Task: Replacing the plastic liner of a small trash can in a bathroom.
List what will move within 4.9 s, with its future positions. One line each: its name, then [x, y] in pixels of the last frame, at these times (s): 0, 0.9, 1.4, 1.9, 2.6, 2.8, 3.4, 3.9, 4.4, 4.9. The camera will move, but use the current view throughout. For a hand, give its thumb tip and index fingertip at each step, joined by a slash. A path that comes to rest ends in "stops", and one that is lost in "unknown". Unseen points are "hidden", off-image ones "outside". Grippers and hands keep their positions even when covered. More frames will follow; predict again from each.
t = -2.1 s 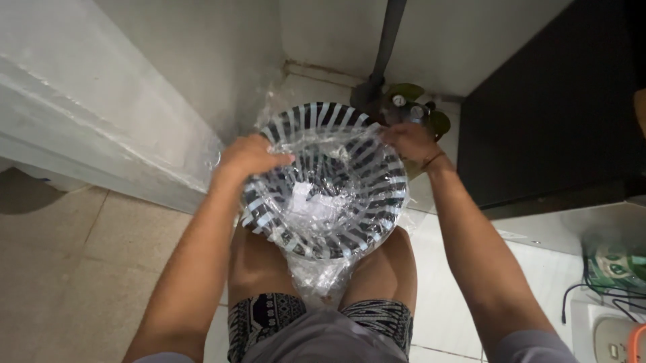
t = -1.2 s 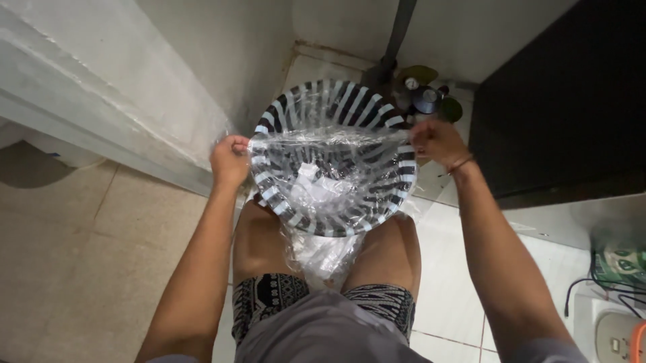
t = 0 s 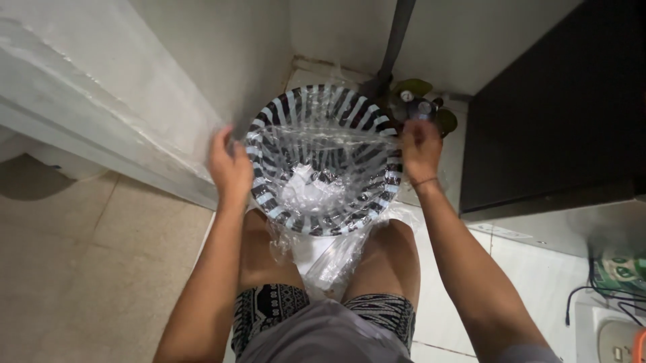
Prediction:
black and light-blue striped trash basket: [323, 161] [329, 161] [329, 167] [326, 184] [328, 187] [329, 183] [328, 178] [325, 180] [331, 178] [325, 169]
clear plastic liner bag: [321, 182] [324, 168] [322, 171] [318, 186] [321, 195] [323, 196] [323, 197] [325, 198] [333, 194] [325, 186]
left hand: [237, 141]/[230, 128] [294, 116]/[285, 110] [287, 101]/[285, 93] [283, 114]/[276, 118] [247, 186]/[248, 169] [251, 230]/[244, 211] [299, 254]/[301, 253] [307, 249]/[304, 245] [312, 249]/[313, 249] [291, 240]/[294, 234]
right hand: [405, 127]/[404, 125] [369, 104]/[375, 96] [371, 97]/[376, 101] [363, 100]/[369, 109] [400, 136]/[402, 124] [405, 159]/[404, 170] [399, 191]/[397, 191] [413, 194]/[406, 193] [426, 179]/[424, 184] [411, 174]/[406, 167]

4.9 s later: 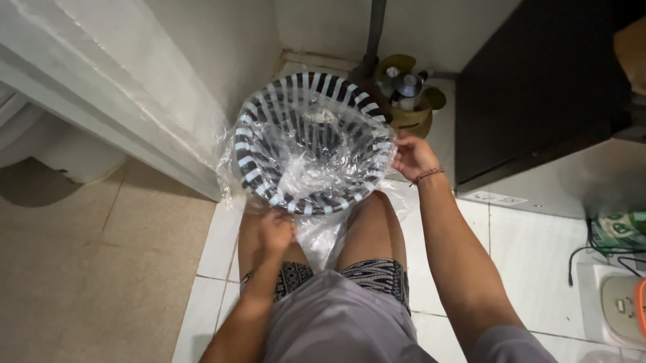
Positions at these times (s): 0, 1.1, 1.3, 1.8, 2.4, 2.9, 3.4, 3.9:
left hand: [289, 219]/[291, 213] [260, 121]/[254, 95] [258, 123]/[255, 95] [261, 118]/[255, 90] [263, 118]/[258, 85] [263, 115]/[260, 82] [263, 115]/[261, 83] [268, 111]/[272, 80]
right hand: [398, 140]/[393, 134] [345, 166]/[342, 172] [356, 171]/[349, 173] [382, 190]/[375, 187] [401, 135]/[404, 138] [388, 113]/[389, 110] [381, 102]/[380, 104] [378, 134]/[379, 120]

